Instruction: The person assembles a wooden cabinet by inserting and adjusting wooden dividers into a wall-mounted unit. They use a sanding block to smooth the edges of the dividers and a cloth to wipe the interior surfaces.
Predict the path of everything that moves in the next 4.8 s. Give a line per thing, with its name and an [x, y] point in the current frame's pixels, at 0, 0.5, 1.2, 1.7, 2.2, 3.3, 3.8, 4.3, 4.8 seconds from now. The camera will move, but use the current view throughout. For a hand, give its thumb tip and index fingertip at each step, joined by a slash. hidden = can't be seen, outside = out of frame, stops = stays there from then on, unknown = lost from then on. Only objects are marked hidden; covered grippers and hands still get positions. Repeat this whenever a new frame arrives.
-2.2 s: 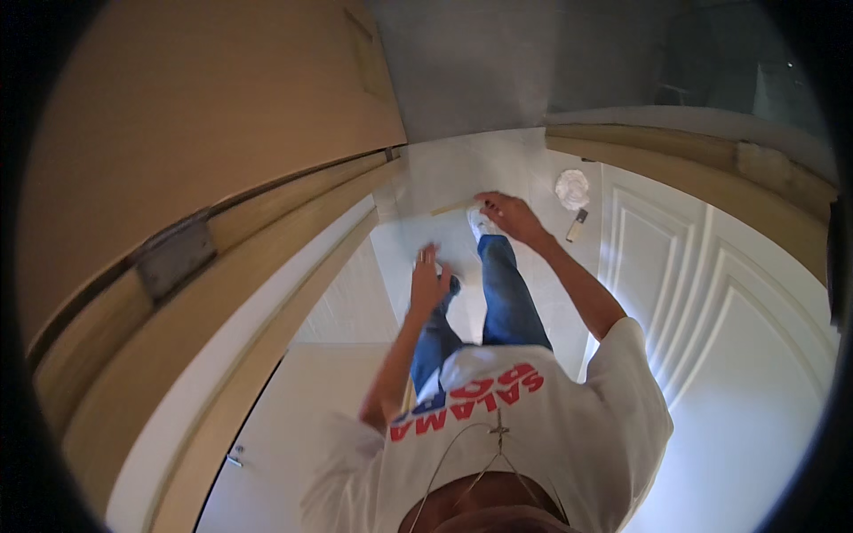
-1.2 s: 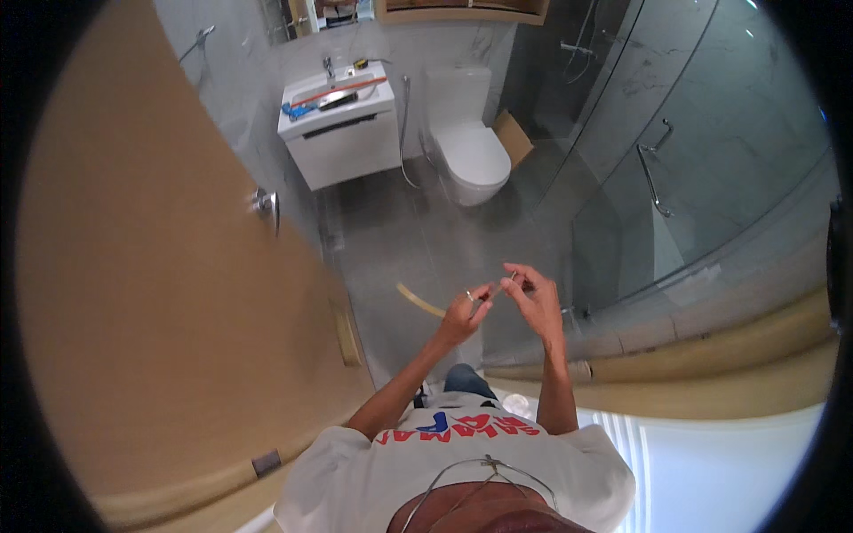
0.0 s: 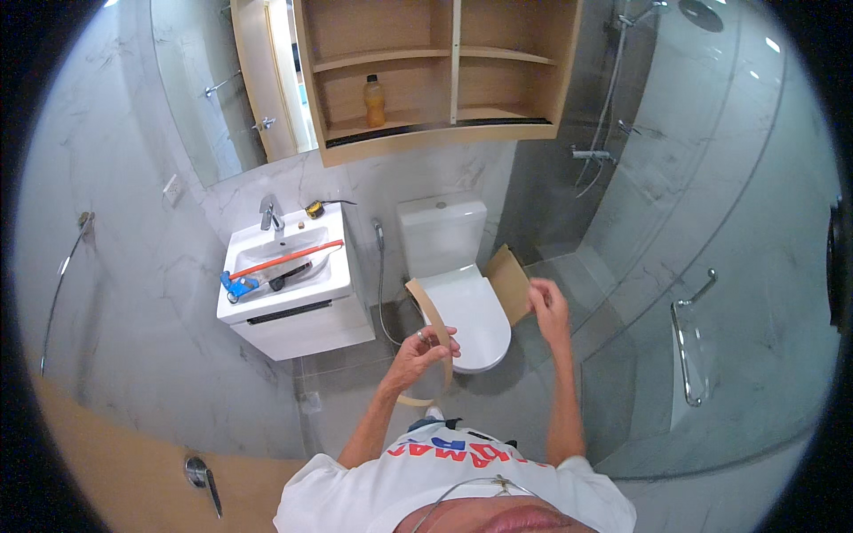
long wood veneer edging strip: [446, 360] [418, 303] [456, 249] [450, 99] [452, 49] [450, 47] [446, 48] [449, 62] [450, 56]
left hand: [446, 351]/[452, 332] [415, 297]/[417, 283] [451, 241]/[447, 232] [452, 43]/[453, 38] outside outside outside outside outside
right hand: [531, 291]/[530, 283] [466, 89]/[474, 82] [460, 82]/[460, 78] [459, 181]/[444, 186] [450, 116]/[444, 118] [450, 93]/[448, 90] stops

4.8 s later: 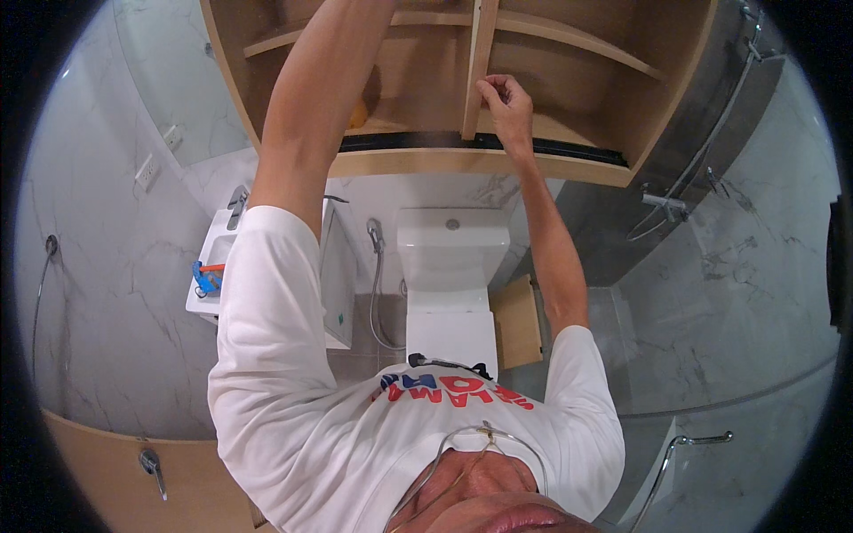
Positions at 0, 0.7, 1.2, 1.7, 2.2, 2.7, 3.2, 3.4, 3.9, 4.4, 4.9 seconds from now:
long wood veneer edging strip: [484, 27] [485, 20] [483, 9] [482, 10] [478, 9] outside outside outside outside outside [216, 304]
right hand: [480, 84]/[482, 81] [479, 85]/[480, 85] [478, 90]/[478, 90] [478, 83]/[478, 83] [475, 82]/[476, 81] [469, 80]/[471, 82] [459, 81]/[458, 82] [457, 81]/[457, 83] [461, 82]/[462, 84] [452, 98]/[451, 97] [356, 262]/[348, 259]

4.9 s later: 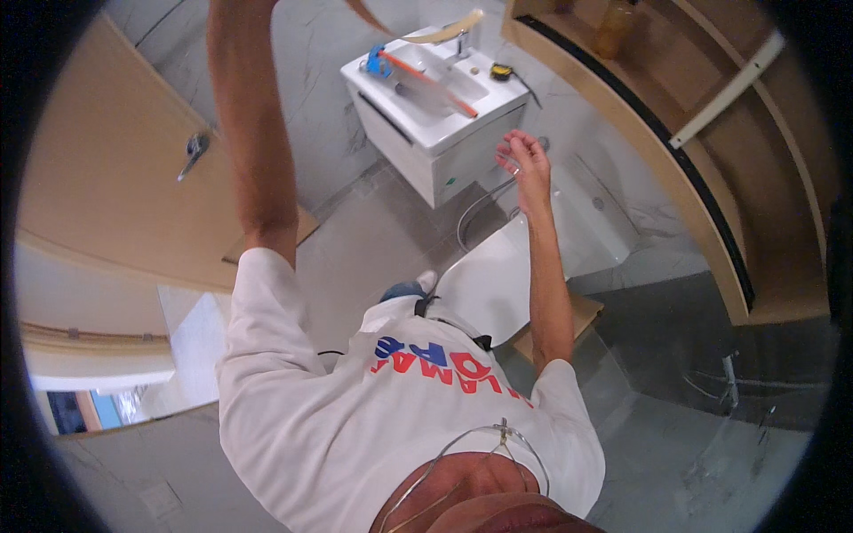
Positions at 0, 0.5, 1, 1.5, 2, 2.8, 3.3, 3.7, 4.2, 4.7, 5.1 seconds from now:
long wood veneer edging strip: [400, 36] [278, 122] [240, 195] [187, 276] [203, 271] [233, 240] [199, 289] [171, 338] [175, 387] [189, 402] [200, 396]
small wooden block: [475, 71] [475, 71] [475, 71] [475, 71] [475, 71] [476, 75] [201, 233] [157, 296] [150, 354] [171, 403] [204, 418]
right hand: [515, 140]/[511, 134] [436, 177]/[440, 173] [330, 224]/[335, 221] [282, 239]/[281, 234] [397, 158]/[398, 162] [473, 73]/[481, 75] [216, 231]/[208, 231] [167, 291]/[164, 293] [157, 351]/[158, 353] [176, 399]/[178, 401] [211, 413]/[214, 415]

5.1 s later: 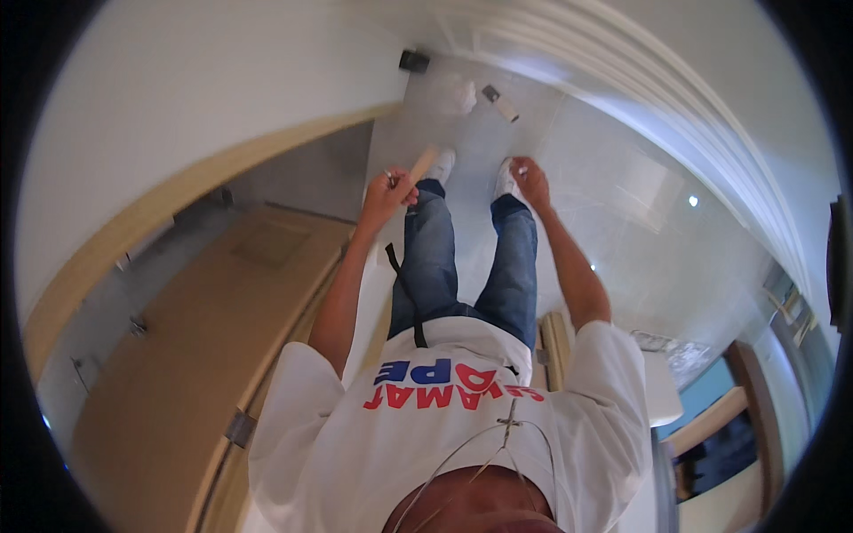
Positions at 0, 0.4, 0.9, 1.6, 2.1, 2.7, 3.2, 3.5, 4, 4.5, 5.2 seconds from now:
long wood veneer edging strip: [413, 176] [401, 203] [414, 194] [438, 202] [432, 186] [425, 180] [418, 177] [430, 186] [430, 186] [439, 185] [441, 185]
metal plane blade with taped grip: [500, 103] [500, 103] [500, 103] [493, 99] [494, 140] [493, 148] [514, 133] [489, 130] [492, 140] stops
small wooden block: [517, 167] [498, 144] [466, 142] hidden hidden hidden [464, 151] hidden hidden hidden hidden
left hand: [409, 178]/[411, 182] [403, 202]/[404, 201] [421, 183]/[419, 182] [465, 152]/[466, 154] [464, 149]/[464, 150] [463, 146]/[460, 147] [452, 148]/[452, 148] [462, 151]/[462, 152] [467, 149]/[468, 151] [478, 143]/[478, 143] [483, 141]/[482, 141]
right hand: [510, 164]/[514, 158] [502, 149]/[504, 141] [474, 146]/[472, 137] [497, 101]/[499, 90] [501, 142]/[501, 136] [503, 146]/[500, 137] [529, 129]/[531, 122] [479, 122]/[478, 111] [485, 138]/[487, 134] [488, 141]/[492, 141] [489, 142]/[493, 140]

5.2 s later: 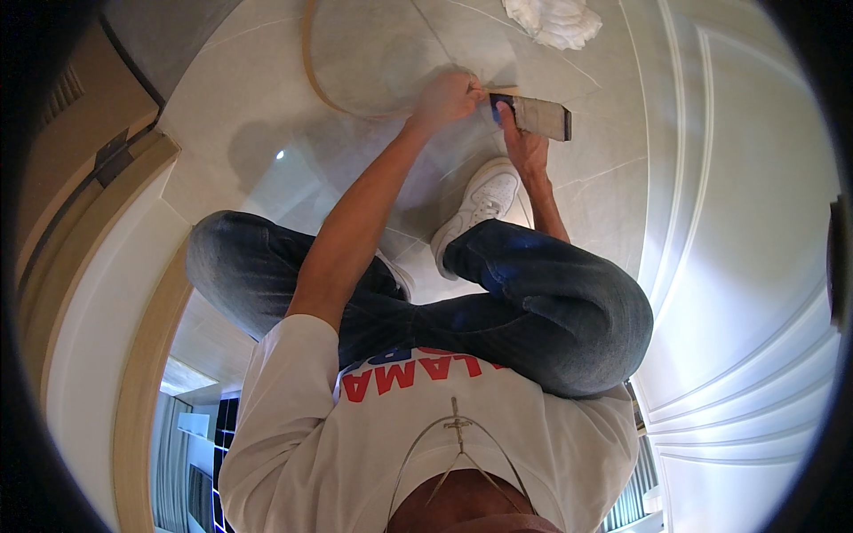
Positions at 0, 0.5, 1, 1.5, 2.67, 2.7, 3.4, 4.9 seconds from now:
long wood veneer edging strip: [346, 112] [347, 110] [348, 109] [356, 114] [355, 113] [355, 114] [359, 112] [330, 106]
metal plane blade with taped grip: [533, 116] [532, 116] [532, 116] [531, 116] [530, 121] [531, 120] [535, 115] [575, 123]
right hand: [500, 107]/[501, 110] [502, 108]/[503, 112] [502, 108]/[505, 107] [501, 109]/[506, 106] [503, 116]/[506, 112] [502, 113]/[505, 109] [506, 110]/[511, 105] [545, 108]/[543, 107]

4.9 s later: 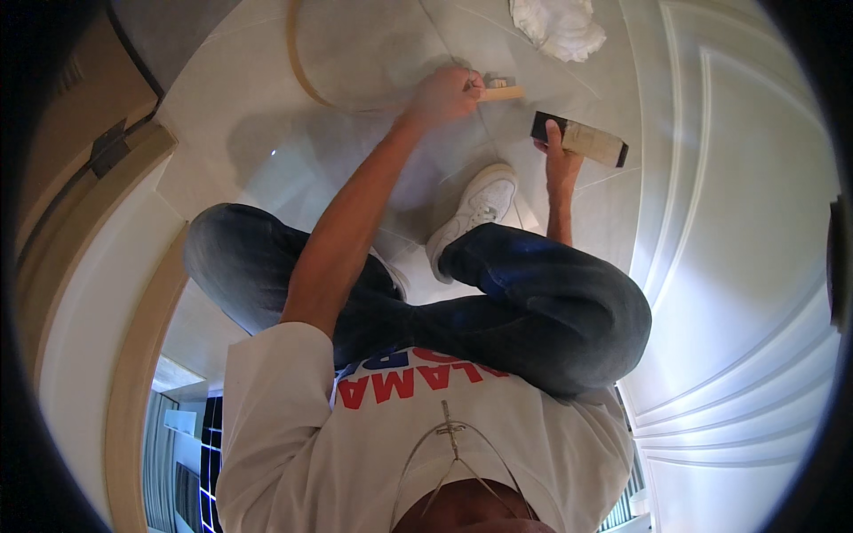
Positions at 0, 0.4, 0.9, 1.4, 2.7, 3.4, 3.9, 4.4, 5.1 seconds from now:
long wood veneer edging strip: [340, 107] [336, 105] [363, 94] [451, 63] [471, 25] [453, 84] [408, 84] [336, 70] [336, 94]
metal plane blade with taped grip: [580, 139] [542, 120] [528, 137] stops
small wooden block: [497, 81] [497, 81] [490, 91] [482, 132] [482, 132] [482, 132] [482, 132] [482, 132] hidden
short veneer offcut: hidden hidden hidden hidden hidden [501, 67] [550, 25] [506, 54] [484, 79]
left hand: [482, 93]/[478, 92] [474, 91]/[470, 94] [467, 78]/[466, 81] [483, 65]/[479, 68] [471, 18]/[473, 12] [459, 81]/[460, 81] [413, 97]/[410, 99] [335, 0]/outside [272, 14]/outside
right hand: [551, 122]/[547, 120] [536, 131]/[548, 130] [493, 98]/[495, 79] [532, 50]/[518, 31] [476, 54]/[494, 51] [517, 34]/[498, 18] [570, 10]/outside [511, 60]/[501, 48] [400, 80]/[401, 39]

